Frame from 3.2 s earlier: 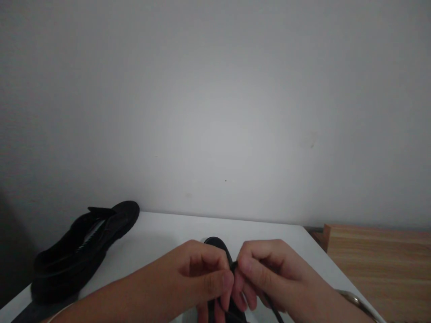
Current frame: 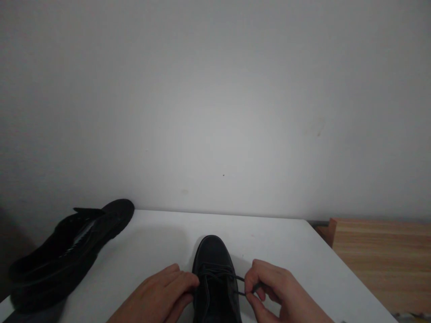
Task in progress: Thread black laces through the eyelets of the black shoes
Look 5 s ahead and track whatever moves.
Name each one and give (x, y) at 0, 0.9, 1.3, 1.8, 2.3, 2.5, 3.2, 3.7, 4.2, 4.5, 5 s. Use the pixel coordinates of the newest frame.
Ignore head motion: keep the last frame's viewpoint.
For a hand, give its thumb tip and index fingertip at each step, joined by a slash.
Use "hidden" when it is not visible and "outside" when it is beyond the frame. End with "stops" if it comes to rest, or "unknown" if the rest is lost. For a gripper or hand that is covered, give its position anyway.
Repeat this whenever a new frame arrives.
black leather shoe: (215, 281) (216, 282) (217, 288) (215, 303) stops
black shoelace: (219, 275) (219, 273) (220, 270) (218, 296) (217, 280) (217, 280) (218, 290) (220, 297) (226, 303) (225, 283) (216, 288)
right hand: (257, 298)/(248, 301) (226, 311)/(217, 289) (228, 289)/(217, 288) (263, 230)/(258, 253) (237, 288)/(237, 299) (233, 291)/(246, 316) outside (248, 308)/outside (242, 295)/outside (226, 283)/(221, 296) (281, 254)/(271, 247)

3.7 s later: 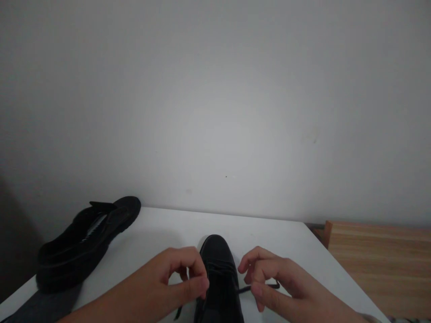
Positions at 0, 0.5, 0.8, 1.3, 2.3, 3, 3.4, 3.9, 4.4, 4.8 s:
black shoelace: (224, 276) (231, 274) (229, 263) (220, 270) (219, 278) (220, 276) (225, 271) (227, 274) (229, 265) (229, 269)
left hand: (212, 284)/(205, 300) (238, 297)/(227, 298) (223, 270)/(231, 279) (190, 234)/(196, 245) (191, 285)/(197, 300) (196, 314)/(216, 299) (209, 287)/(218, 293) (231, 256)/(228, 261) (240, 277)/(230, 284) (233, 266)/(229, 288)
right hand: (248, 282)/(259, 314) (244, 267)/(225, 301) (230, 261)/(225, 274) (276, 244)/(268, 239) (249, 292)/(238, 299) (229, 304)/(225, 301) (234, 289)/(228, 297) (241, 255)/(233, 264) (230, 262)/(228, 258) (239, 272)/(235, 283)

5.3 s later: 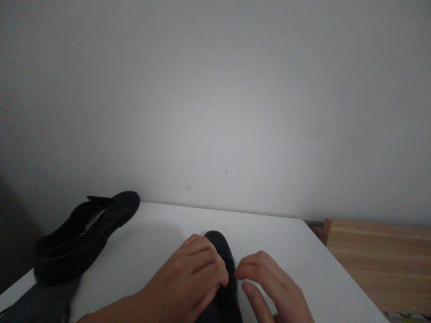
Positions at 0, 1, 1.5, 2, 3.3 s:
left hand: (220, 281)/(228, 294) (214, 274)/(209, 276) (230, 295)/(225, 284) (216, 293)/(218, 301) (214, 277)/(224, 301)
right hand: (243, 275)/(233, 272) (241, 275)/(241, 282) (230, 274)/(232, 279) (246, 266)/(248, 277) (226, 277)/(225, 286)

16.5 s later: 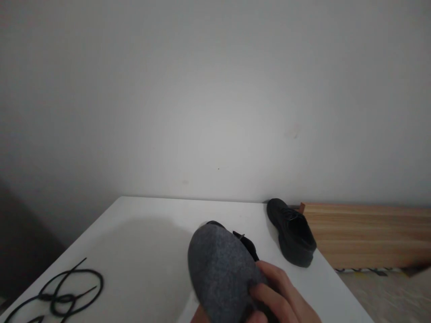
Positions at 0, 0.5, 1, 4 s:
black leather shoe: (244, 247) (240, 274) (232, 261) (222, 265)

